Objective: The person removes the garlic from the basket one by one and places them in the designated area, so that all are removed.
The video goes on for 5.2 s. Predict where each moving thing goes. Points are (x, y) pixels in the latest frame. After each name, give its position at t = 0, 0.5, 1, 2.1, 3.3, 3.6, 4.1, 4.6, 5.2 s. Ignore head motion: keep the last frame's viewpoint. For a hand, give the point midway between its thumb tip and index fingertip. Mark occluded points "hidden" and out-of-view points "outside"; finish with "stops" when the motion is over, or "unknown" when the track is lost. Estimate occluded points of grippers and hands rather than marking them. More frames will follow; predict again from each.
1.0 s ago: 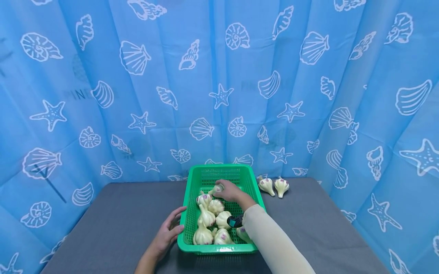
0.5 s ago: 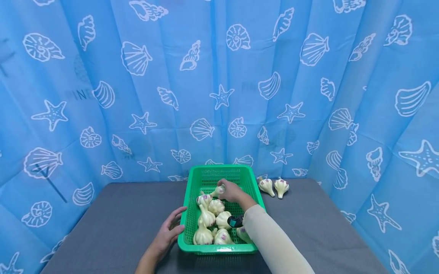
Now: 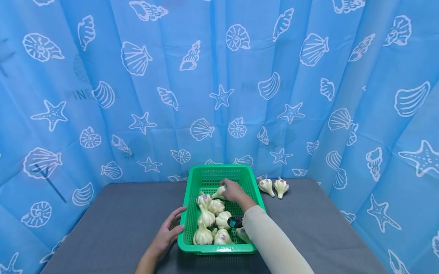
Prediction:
white garlic bulb: (221, 191) (221, 192) (222, 192) (227, 183) (258, 166) (268, 167) (283, 173) (293, 184) (303, 194)
right hand: (226, 188) (227, 189) (225, 190) (231, 182) (263, 164) (273, 165) (289, 173) (300, 183) (309, 194)

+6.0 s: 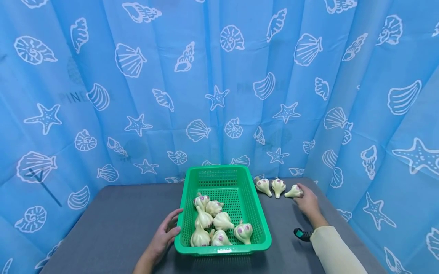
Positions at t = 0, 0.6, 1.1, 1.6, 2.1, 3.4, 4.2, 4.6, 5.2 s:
right hand: (301, 192) (301, 191) (307, 193) (304, 188) (295, 185) (259, 182) (240, 180) (230, 191) (223, 204)

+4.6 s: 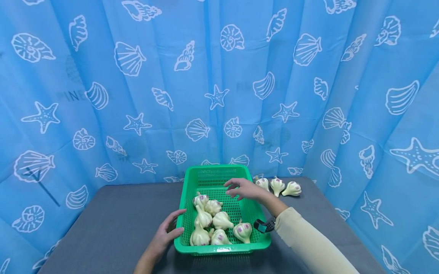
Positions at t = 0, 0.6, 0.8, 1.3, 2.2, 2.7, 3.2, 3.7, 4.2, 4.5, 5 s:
white garlic bulb: (222, 221) (222, 221) (222, 221) (221, 221) (223, 223) (222, 221) (222, 210) (228, 197) (236, 181) (242, 175) (254, 170)
right hand: (229, 190) (223, 203) (223, 208) (222, 216) (223, 222) (223, 219) (223, 209) (229, 196) (239, 179) (245, 172) (257, 168)

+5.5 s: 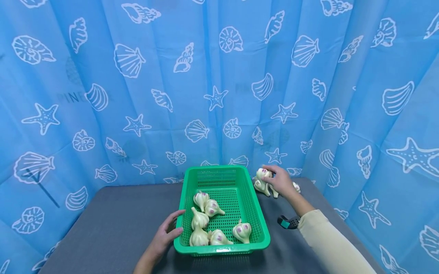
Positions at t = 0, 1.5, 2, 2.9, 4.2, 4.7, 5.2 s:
white garlic bulb: (263, 175) (266, 197) stops
right hand: (267, 172) (269, 195) (268, 196) (270, 184) (241, 172) (228, 179) (219, 191)

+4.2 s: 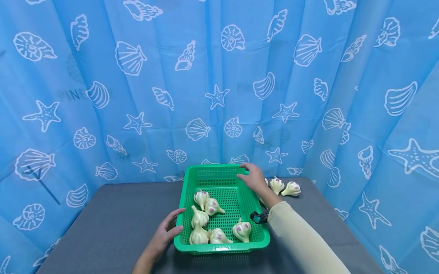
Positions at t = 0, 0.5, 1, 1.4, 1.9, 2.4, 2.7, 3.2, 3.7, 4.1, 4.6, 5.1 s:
white garlic bulb: (212, 206) (212, 206) (212, 206) (212, 206) (212, 206) (213, 206) (213, 207) (216, 203) (221, 189) (228, 177) (242, 171) (254, 168)
right hand: (242, 171) (229, 179) (219, 190) (214, 199) (212, 204) (212, 205) (212, 207) (214, 203) (219, 188) (227, 176) (242, 169) (254, 165)

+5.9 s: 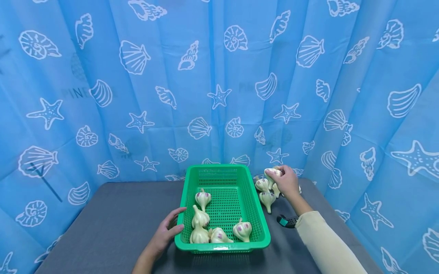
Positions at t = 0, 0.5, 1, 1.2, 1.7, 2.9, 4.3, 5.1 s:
white garlic bulb: (274, 174) (281, 184) (285, 193) (284, 196) (284, 200) stops
right hand: (276, 170) (284, 180) (289, 188) (289, 192) (290, 196) (302, 195) (274, 161) (236, 164)

